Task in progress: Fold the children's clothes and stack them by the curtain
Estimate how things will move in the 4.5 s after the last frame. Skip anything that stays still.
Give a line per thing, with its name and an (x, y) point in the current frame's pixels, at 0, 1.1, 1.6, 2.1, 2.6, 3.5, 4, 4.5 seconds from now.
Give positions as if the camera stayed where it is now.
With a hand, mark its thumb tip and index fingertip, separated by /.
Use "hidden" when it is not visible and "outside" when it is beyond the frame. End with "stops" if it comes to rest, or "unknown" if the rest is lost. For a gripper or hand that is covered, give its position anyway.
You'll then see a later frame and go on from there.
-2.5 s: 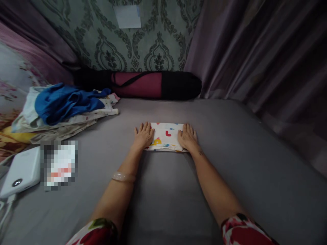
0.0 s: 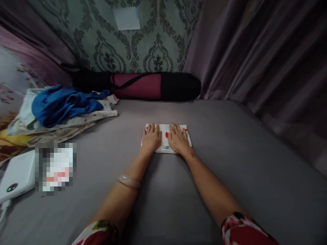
white garment with colorful print: (166, 138) (166, 138) (166, 138) (167, 138) (167, 138) (201, 148) (256, 160) (273, 158)
left hand: (161, 132)/(158, 126) (155, 131)/(151, 125) (153, 131)/(150, 127) (147, 134)/(141, 136) (148, 137)/(144, 137) (186, 138)/(187, 132) (237, 158)/(239, 146) (260, 165)/(262, 150)

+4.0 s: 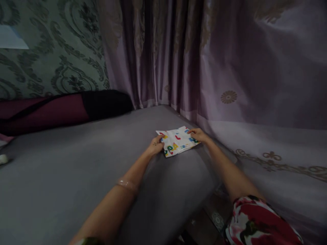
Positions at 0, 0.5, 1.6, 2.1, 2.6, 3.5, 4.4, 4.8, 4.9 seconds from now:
white garment with colorful print: (177, 141) (187, 135) (174, 136) stops
blue Pepsi T-shirt: outside outside outside outside outside outside (30, 152) (40, 163) (39, 163)
left hand: (164, 145)/(165, 136) (180, 143)/(180, 133) (116, 158)/(121, 154) (66, 172)/(69, 174) outside outside (39, 134)/(46, 134) (93, 145)/(99, 146) (94, 148)/(99, 147)
right hand: (192, 136)/(187, 134) (201, 128)/(195, 126) unknown

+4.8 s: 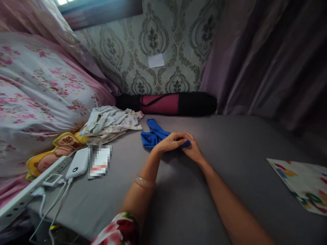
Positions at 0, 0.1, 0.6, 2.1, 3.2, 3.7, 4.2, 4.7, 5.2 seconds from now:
blue Pepsi T-shirt: (157, 137) (158, 138) (182, 135) (179, 159) (183, 158) (180, 158) (178, 128) (174, 118) (171, 104)
left hand: (188, 141)/(190, 143) (189, 144)/(190, 144) (159, 137)/(164, 131) (162, 144)/(166, 143) (166, 143)/(166, 141) (165, 135)/(164, 135) (149, 96)/(148, 97) (141, 72)/(144, 76) (141, 60)/(143, 63)
right hand: (182, 145)/(179, 135) (183, 145)/(177, 138) (211, 134)/(202, 127) (193, 145)/(190, 145) (203, 140)/(205, 141) (203, 139)/(206, 140) (216, 99)/(213, 99) (218, 67)/(210, 70) (223, 60)/(215, 64)

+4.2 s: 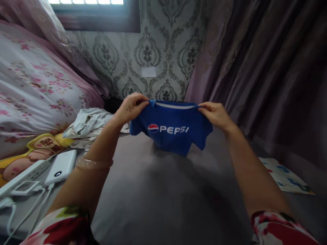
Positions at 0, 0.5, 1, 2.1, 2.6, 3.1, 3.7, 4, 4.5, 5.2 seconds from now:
blue Pepsi T-shirt: (172, 128) (169, 121) (166, 110) (175, 123) (175, 124) (169, 155) (170, 182) (169, 176) (169, 162) (168, 163)
left hand: (151, 102)/(149, 103) (146, 84)/(147, 86) (146, 74)/(146, 76) (150, 90)/(153, 89) (147, 81)/(148, 77) unknown
right hand: (198, 108)/(196, 108) (199, 87)/(194, 88) (202, 83)/(197, 84) (205, 96)/(201, 93) (223, 91)/(218, 85) (245, 80)/(231, 82) (184, 142)/(186, 143) (183, 138)/(185, 140) (182, 132)/(184, 133) (178, 132)/(180, 133)

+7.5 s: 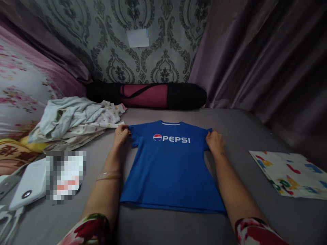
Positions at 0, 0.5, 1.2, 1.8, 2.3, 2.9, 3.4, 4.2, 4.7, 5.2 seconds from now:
left hand: (128, 130)/(129, 126) (129, 127)/(127, 125) (134, 132)/(132, 124) (127, 152)/(124, 145) (131, 207)/(129, 182) (123, 198)/(128, 180) (117, 202)/(124, 195) (156, 145)/(156, 139) (156, 156)/(153, 145) (140, 188)/(142, 169)
right hand: (209, 133)/(211, 133) (210, 133)/(211, 134) (189, 134)/(191, 128) (201, 166)/(198, 152) (223, 218)/(208, 196) (220, 201)/(211, 191) (231, 218)/(219, 216) (180, 142)/(182, 135) (186, 164)/(186, 151) (215, 218)/(202, 194)

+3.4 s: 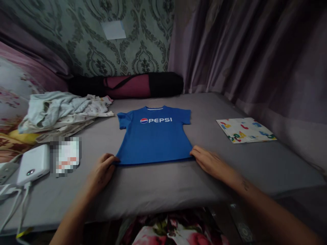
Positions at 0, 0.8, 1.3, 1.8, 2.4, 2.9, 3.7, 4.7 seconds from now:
left hand: (115, 165)/(119, 161) (142, 124)/(143, 120) (144, 133)/(141, 126) (133, 155)/(133, 144) (164, 146)/(158, 135) (164, 147)/(159, 135) (150, 140)/(142, 133) (154, 142)/(144, 133)
right hand: (198, 158)/(190, 159) (163, 119)/(165, 114) (168, 134)/(169, 126) (188, 161)/(180, 150) (161, 135)/(163, 126) (160, 113)/(166, 109) (145, 130)/(144, 124) (137, 111)/(140, 107)

